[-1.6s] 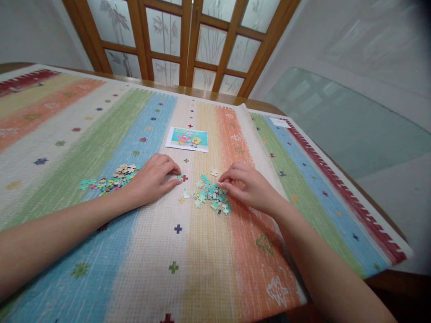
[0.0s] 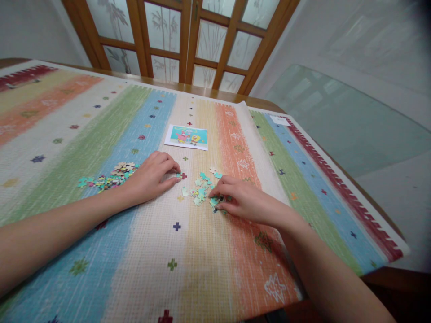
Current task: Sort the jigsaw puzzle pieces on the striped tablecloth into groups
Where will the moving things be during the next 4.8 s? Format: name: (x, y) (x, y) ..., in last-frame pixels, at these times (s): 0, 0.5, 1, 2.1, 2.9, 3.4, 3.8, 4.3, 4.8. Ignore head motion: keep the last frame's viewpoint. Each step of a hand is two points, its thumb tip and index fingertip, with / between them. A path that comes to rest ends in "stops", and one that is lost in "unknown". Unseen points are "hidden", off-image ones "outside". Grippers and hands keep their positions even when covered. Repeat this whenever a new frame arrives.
teal puzzle piece: (213, 202) (215, 202) (217, 199) (183, 177) (186, 174) stops
right hand: (219, 204)/(211, 201) (218, 205)/(213, 201) (215, 202)/(222, 199) (186, 172)/(191, 176) (219, 174)/(215, 175) (222, 180)/(216, 180) (209, 201)/(200, 190) (206, 200)/(203, 195) (207, 199)/(207, 195)

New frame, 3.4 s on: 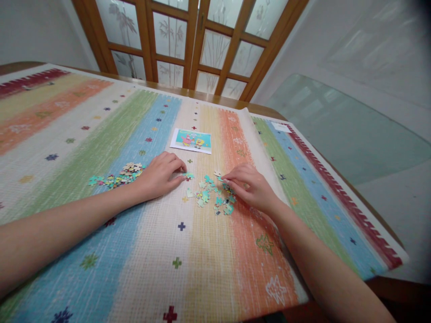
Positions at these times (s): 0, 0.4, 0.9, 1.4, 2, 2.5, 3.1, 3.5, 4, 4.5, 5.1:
left hand: (184, 177)/(184, 173) (185, 177)/(184, 174) (185, 178)/(184, 174) (186, 178)/(187, 170) (187, 178)/(188, 178) (188, 176)/(190, 175) (191, 179)/(197, 175) (191, 178)/(192, 173) stops
right hand: (226, 183)/(220, 183) (213, 203)/(204, 192) (210, 202)/(206, 197) (210, 201)/(211, 197) (233, 176)/(230, 175) (241, 179)/(237, 180) (229, 192)/(225, 190) (221, 192)/(217, 190) (216, 192)/(218, 189) (216, 190)/(221, 187) (216, 188)/(217, 190)

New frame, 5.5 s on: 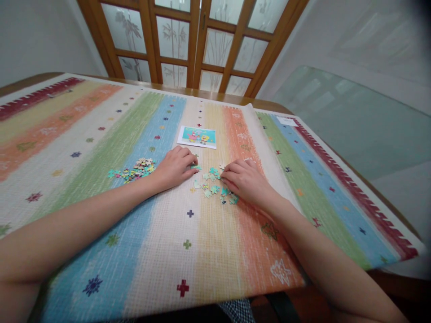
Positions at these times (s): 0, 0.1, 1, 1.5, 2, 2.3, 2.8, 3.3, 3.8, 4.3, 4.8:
teal puzzle piece: hidden hidden hidden (225, 188) (216, 168) (203, 167) (202, 167) stops
right hand: (223, 179)/(222, 181) (223, 178)/(222, 180) (226, 187)/(223, 185) (227, 187)/(226, 186) (217, 169)/(215, 169) (205, 164)/(206, 166) (203, 164)/(205, 168) (205, 170)/(205, 169) (205, 172)/(204, 171) (203, 171)/(203, 171) (210, 166)/(206, 166)

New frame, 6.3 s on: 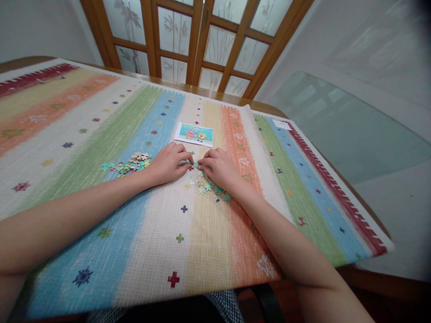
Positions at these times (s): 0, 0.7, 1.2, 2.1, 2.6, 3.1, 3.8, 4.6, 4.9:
right hand: (198, 167)/(198, 166) (199, 166)/(200, 168) (201, 160)/(198, 159) (196, 176)/(196, 173) (199, 164)/(199, 166) (201, 167)/(197, 164) (203, 173)/(197, 169) (228, 157)/(219, 158) (231, 162)/(222, 161)

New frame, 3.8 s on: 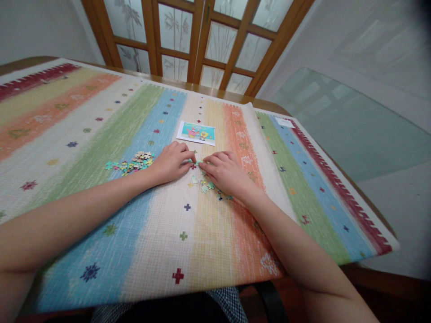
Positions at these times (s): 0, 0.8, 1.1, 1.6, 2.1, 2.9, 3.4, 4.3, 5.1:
light green puzzle piece: hidden (211, 185) (211, 185) (211, 185) (211, 179) (207, 161) (202, 160) stops
left hand: (192, 164)/(195, 163) (192, 165)/(195, 162) (193, 166)/(195, 162) (193, 165)/(195, 162) (194, 165)/(196, 162) (196, 171)/(203, 170) (195, 168)/(200, 163) (195, 167)/(199, 163) (197, 172)/(202, 165)
right hand: (205, 172)/(200, 167) (231, 155)/(221, 156) (233, 161)/(225, 160) (219, 187)/(209, 185) (213, 180)/(214, 180) (209, 159)/(206, 157) (205, 158)/(203, 158) (203, 158)/(205, 161) (237, 148)/(229, 146)

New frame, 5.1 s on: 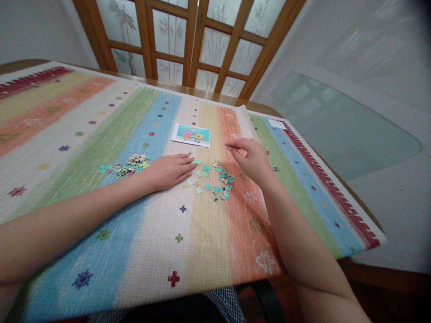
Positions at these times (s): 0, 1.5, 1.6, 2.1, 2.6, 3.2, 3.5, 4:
teal puzzle piece: hidden hidden hidden (219, 170) (219, 168) (200, 160) stops
right hand: (230, 149)/(223, 147) (236, 190)/(232, 189) (236, 191)/(233, 190) (234, 191)/(234, 190) (225, 170)/(215, 165) (202, 157)/(207, 159) stops

